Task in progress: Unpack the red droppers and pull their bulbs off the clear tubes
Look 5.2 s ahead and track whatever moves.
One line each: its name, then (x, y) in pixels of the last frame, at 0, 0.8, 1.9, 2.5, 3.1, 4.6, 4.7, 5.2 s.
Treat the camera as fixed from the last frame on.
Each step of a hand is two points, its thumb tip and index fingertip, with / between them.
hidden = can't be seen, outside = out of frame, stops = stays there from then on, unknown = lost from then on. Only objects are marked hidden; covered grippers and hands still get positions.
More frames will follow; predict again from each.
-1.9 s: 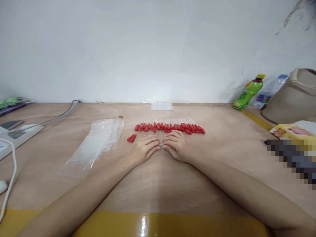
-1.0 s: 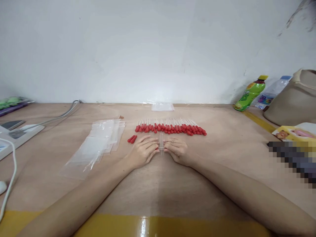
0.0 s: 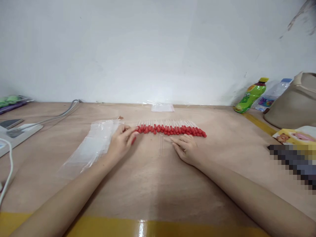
red rubber bulb: (138, 131) hidden (128, 139) stops
clear dropper tube: (168, 140) (164, 142) (162, 147) hidden hidden hidden hidden hidden
red rubber bulb: hidden hidden hidden hidden (151, 140) (158, 152) stops
clear dropper tube: hidden hidden hidden hidden (162, 137) (163, 152) stops
left hand: (136, 133)/(137, 130) (137, 135)/(137, 133) (155, 150)/(156, 140) (144, 127)/(139, 128) (147, 143)/(146, 142) (160, 154)/(162, 151) (159, 154)/(162, 152) (159, 154)/(163, 149)
right hand: (174, 144)/(170, 140) (165, 147)/(165, 143) (162, 159)/(161, 144) (162, 157)/(162, 144) (168, 147)/(167, 132) (166, 154)/(162, 155) stops

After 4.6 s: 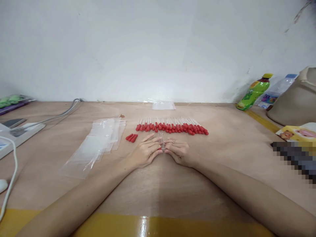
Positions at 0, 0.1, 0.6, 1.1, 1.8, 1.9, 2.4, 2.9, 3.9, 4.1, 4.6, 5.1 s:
red rubber bulb: (160, 149) (160, 150) (159, 149) (160, 149) (159, 150) (159, 151) (159, 150) (157, 149) (124, 130) (126, 134) stops
clear dropper tube: (164, 149) (164, 150) (164, 149) (164, 149) (163, 150) (163, 150) (164, 149) (164, 149) (167, 137) (165, 140) (163, 143) hidden
left hand: (161, 151)/(164, 149) (161, 152)/(164, 150) (161, 152)/(165, 147) (160, 150)/(163, 147) (159, 151)/(162, 152) (159, 152)/(162, 153) (159, 152)/(164, 147) (159, 152)/(160, 151) (125, 130)/(125, 134) (128, 132)/(128, 135) (150, 143)/(151, 136) (149, 133)/(147, 131)
right hand: (167, 151)/(164, 153) (167, 152)/(164, 154) (168, 152)/(163, 152) (166, 151)/(164, 151) (170, 152)/(165, 150) (170, 153)/(165, 151) (167, 150)/(164, 151) (169, 150)/(165, 149) (172, 140)/(169, 140) (167, 144)/(166, 141) (163, 150)/(164, 143) (167, 149)/(166, 143)

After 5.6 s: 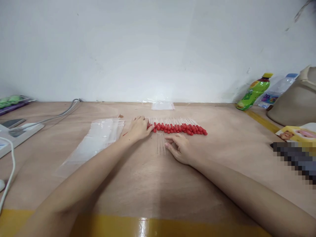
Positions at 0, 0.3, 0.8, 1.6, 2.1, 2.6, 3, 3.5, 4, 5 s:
red rubber bulb: hidden hidden (151, 140) (160, 148) (160, 148) (159, 150) (157, 151) (123, 120) (122, 132) (122, 134)
clear dropper tube: hidden hidden (161, 136) (164, 147) (164, 148) (164, 149) (163, 150) (171, 135) (169, 137) (164, 145)
left hand: (153, 125)/(148, 126) (150, 123)/(147, 125) (146, 139)/(146, 141) (159, 150)/(162, 144) (161, 149)/(163, 145) (159, 151)/(161, 148) (157, 151)/(159, 148) (127, 122)/(128, 122) (128, 132)/(124, 134) (161, 156)/(161, 140)
right hand: (167, 145)/(165, 139) (167, 145)/(165, 138) (168, 143)/(168, 129) (167, 148)/(164, 147) (165, 150)/(160, 147) (168, 151)/(162, 152) (171, 151)/(164, 150) (177, 140)/(173, 136) (175, 141)/(172, 140) (163, 153)/(164, 142)

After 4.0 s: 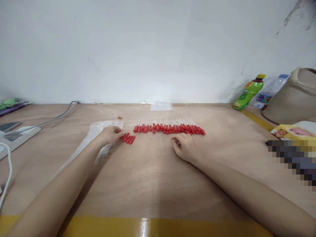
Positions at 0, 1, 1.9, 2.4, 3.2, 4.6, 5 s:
clear dropper tube: (168, 138) (163, 146) hidden hidden hidden hidden hidden
red rubber bulb: hidden hidden hidden (146, 138) (156, 151) (155, 155) (150, 144)
clear dropper tube: hidden hidden hidden (156, 130) (161, 149) (161, 155) (173, 138)
left hand: (127, 133)/(123, 136) (161, 157)/(160, 140) (155, 126)/(153, 128) (143, 142)/(144, 141) (156, 154)/(160, 146) (154, 155)/(157, 153) (147, 148)/(153, 143)
right hand: (174, 141)/(171, 141) (162, 153)/(163, 142) (167, 148)/(166, 140) (168, 145)/(168, 134) (165, 152)/(163, 150) (171, 155)/(165, 153) (179, 141)/(174, 138)

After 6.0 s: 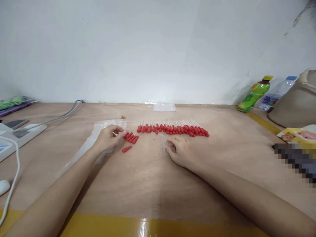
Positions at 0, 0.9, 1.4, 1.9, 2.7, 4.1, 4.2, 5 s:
red rubber bulb: (126, 149) (154, 147) (128, 127) (125, 134) hidden hidden hidden hidden
red rubber bulb: hidden hidden hidden hidden (148, 130) (163, 147) (163, 147) (164, 150)
left hand: (127, 134)/(124, 133) (156, 149)/(155, 147) (128, 132)/(130, 127) (126, 134)/(127, 130) (148, 125)/(144, 127) (164, 150)/(166, 147) (164, 150)/(167, 146) (165, 152)/(167, 149)
right hand: (168, 147)/(167, 143) (167, 147)/(167, 143) (167, 147)/(167, 143) (167, 147)/(167, 142) (170, 144)/(171, 137) (169, 150)/(166, 148) (169, 150)/(165, 147) (170, 152)/(166, 152)

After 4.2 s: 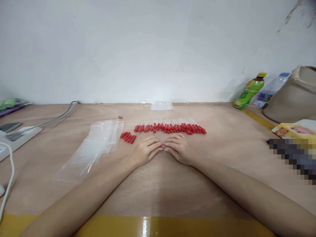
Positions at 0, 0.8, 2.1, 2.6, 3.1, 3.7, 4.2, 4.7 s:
red rubber bulb: (160, 146) (161, 149) (137, 127) (127, 132) stops
clear dropper tube: (164, 146) (165, 149) (172, 136) (167, 141) (165, 144) hidden hidden hidden
left hand: (162, 149)/(164, 145) (163, 151)/(164, 148) (137, 131)/(141, 126) (129, 134)/(126, 132) (129, 137)/(127, 133) (158, 155)/(156, 147) (156, 147)/(152, 141) (149, 128)/(144, 129)
right hand: (167, 149)/(162, 146) (168, 151)/(164, 151) (176, 139)/(172, 136) (169, 145)/(168, 141) (164, 153)/(165, 143) (166, 149)/(165, 145) (166, 147)/(165, 141) (170, 143)/(168, 137)

